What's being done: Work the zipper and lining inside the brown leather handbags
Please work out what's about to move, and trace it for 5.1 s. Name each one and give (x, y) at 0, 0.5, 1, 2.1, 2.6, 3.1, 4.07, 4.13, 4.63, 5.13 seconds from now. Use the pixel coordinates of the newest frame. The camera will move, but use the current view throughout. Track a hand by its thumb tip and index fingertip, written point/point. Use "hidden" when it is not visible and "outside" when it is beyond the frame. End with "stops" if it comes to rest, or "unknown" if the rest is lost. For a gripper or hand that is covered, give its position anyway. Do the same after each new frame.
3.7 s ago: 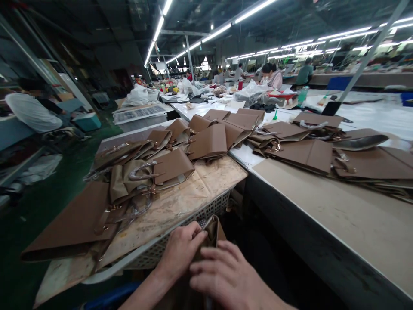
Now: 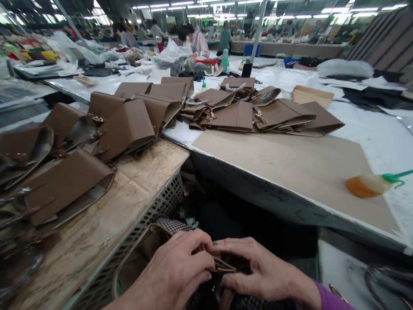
brown leather handbag: (181, 277) (183, 277) (193, 261) (231, 230) (228, 234) (229, 235) (230, 240) (230, 240) (231, 243) (226, 245)
glue bottle with green nozzle: (368, 185) (368, 185) (368, 185) (368, 185) (368, 185) (368, 185) (372, 181) (367, 179) (331, 213) (308, 220)
left hand: (206, 271)/(211, 278) (212, 277)/(228, 290) (231, 258)/(231, 271) (242, 215)/(250, 219) (236, 218)/(244, 212) (243, 220)/(241, 215) unknown
right hand: (225, 290)/(206, 254) (227, 283)/(214, 256) (233, 263)/(222, 242) (255, 225)/(250, 213) (251, 223)/(248, 224) (254, 225)/(251, 227) (371, 181)/(397, 178) (366, 179)/(385, 176) (344, 222)/(324, 192) (313, 221)/(307, 196)

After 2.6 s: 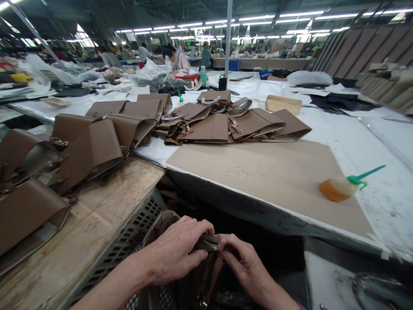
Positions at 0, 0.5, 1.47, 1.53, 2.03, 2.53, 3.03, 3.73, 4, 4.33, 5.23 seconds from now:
brown leather handbag: (190, 276) (194, 274) (195, 281) (195, 282) (196, 285) (190, 289) (190, 293) (189, 294) (191, 292) (190, 292) (189, 289)
glue bottle with green nozzle: (339, 189) (339, 189) (344, 186) (340, 185) (305, 231) (275, 245) (269, 253) (264, 257) (263, 256) (270, 255) (284, 248)
left hand: (202, 251)/(212, 242) (213, 251)/(210, 245) unknown
right hand: (220, 254)/(217, 257) (224, 256)/(220, 260) (339, 187)/(362, 182) (334, 186)/(351, 181) (311, 244)/(294, 208) (276, 251)/(272, 217) (266, 262)/(263, 223) (262, 266)/(256, 225) (261, 267)/(257, 226) (268, 263)/(265, 224) (290, 245)/(277, 215)

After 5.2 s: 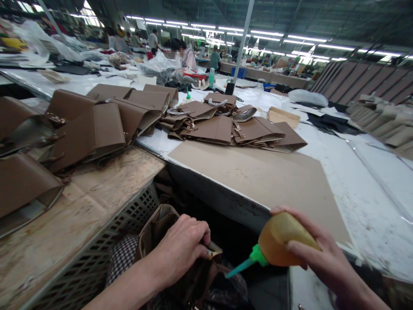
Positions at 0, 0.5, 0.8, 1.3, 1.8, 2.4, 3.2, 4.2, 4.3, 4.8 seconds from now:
brown leather handbag: (187, 276) (191, 264) (186, 273) (181, 275) (165, 268) (173, 257) (177, 264) (152, 271) (143, 278) outside
glue bottle with green nozzle: (284, 241) (339, 190) (334, 197) (325, 206) stops
left hand: (205, 252)/(206, 248) (198, 262)/(207, 249) (194, 260)/(205, 244) (194, 253)/(205, 242) (180, 252)/(201, 227) (181, 232)/(177, 233) (182, 231)/(176, 236) (156, 254)/(156, 240) (145, 253)/(143, 245) (99, 304)/outside
right hand: (288, 240)/(276, 214) (340, 196)/(335, 189) unknown

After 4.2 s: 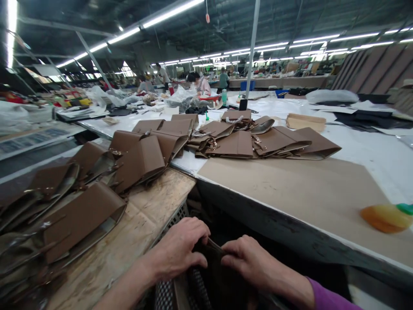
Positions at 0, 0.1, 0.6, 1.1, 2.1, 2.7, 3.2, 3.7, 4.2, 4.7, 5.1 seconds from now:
brown leather handbag: (206, 277) (202, 282) outside outside outside outside outside outside outside outside outside
left hand: (207, 262)/(206, 249) (199, 260)/(197, 253) (179, 295)/(173, 307) (183, 290)/(178, 304) (162, 284)/(158, 297) (161, 290)/(153, 305) (163, 285)/(161, 285) (165, 285)/(162, 287) (165, 285)/(164, 291) (165, 289)/(164, 294) (157, 303)/(160, 295)
right hand: (224, 261)/(226, 274) (224, 267)/(226, 282) outside (195, 307)/(192, 305) (180, 287)/(173, 292) (192, 297)/(193, 301) outside outside outside/(199, 309) (202, 305)/outside outside/(159, 290)

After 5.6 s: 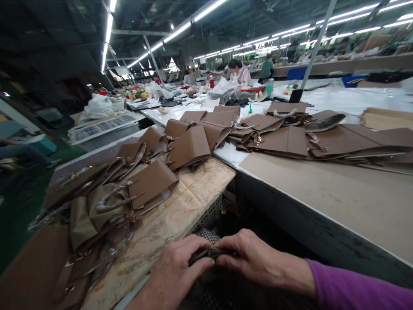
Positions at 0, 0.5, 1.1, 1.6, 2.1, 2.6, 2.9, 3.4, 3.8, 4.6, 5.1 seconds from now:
brown leather handbag: (216, 282) (218, 282) (216, 288) (201, 300) (208, 291) (209, 292) (207, 297) (212, 297) (209, 306) (216, 294) (217, 303)
left hand: (209, 260)/(214, 255) (213, 255)/(218, 259) (209, 261)/(214, 269) (204, 277)/(205, 257) (195, 270)/(197, 272) (196, 270)/(194, 281) (187, 274)/(193, 273) (182, 272)/(190, 283) (174, 284)/(184, 284) (194, 269)/(198, 272) (212, 264)/(218, 273)
right hand: (221, 263)/(213, 261) (219, 260)/(215, 265) (220, 268)/(228, 282) (208, 279)/(204, 271) (212, 264)/(226, 272) (208, 274)/(210, 282) (206, 266)/(216, 277) (210, 264)/(223, 273) (207, 266)/(222, 275) (222, 265)/(231, 274) (230, 276)/(227, 281)

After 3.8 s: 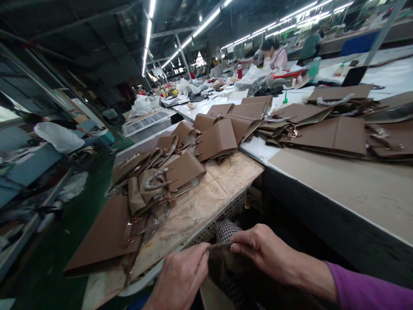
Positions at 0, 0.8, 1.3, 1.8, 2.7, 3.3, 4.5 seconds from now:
brown leather handbag: (236, 279) (242, 272) (244, 279) (251, 278) (278, 291) (276, 287) (279, 303)
left hand: (206, 253)/(213, 256) (222, 247)/(226, 250) (239, 246)/(244, 255) (247, 248)/(253, 249) (252, 246)/(248, 252) (257, 243)/(259, 251) outside
right hand: (235, 247)/(249, 257) (248, 250)/(256, 259) (256, 261)/(253, 265) (277, 270)/(283, 280) outside/(335, 280) outside/(315, 294) outside

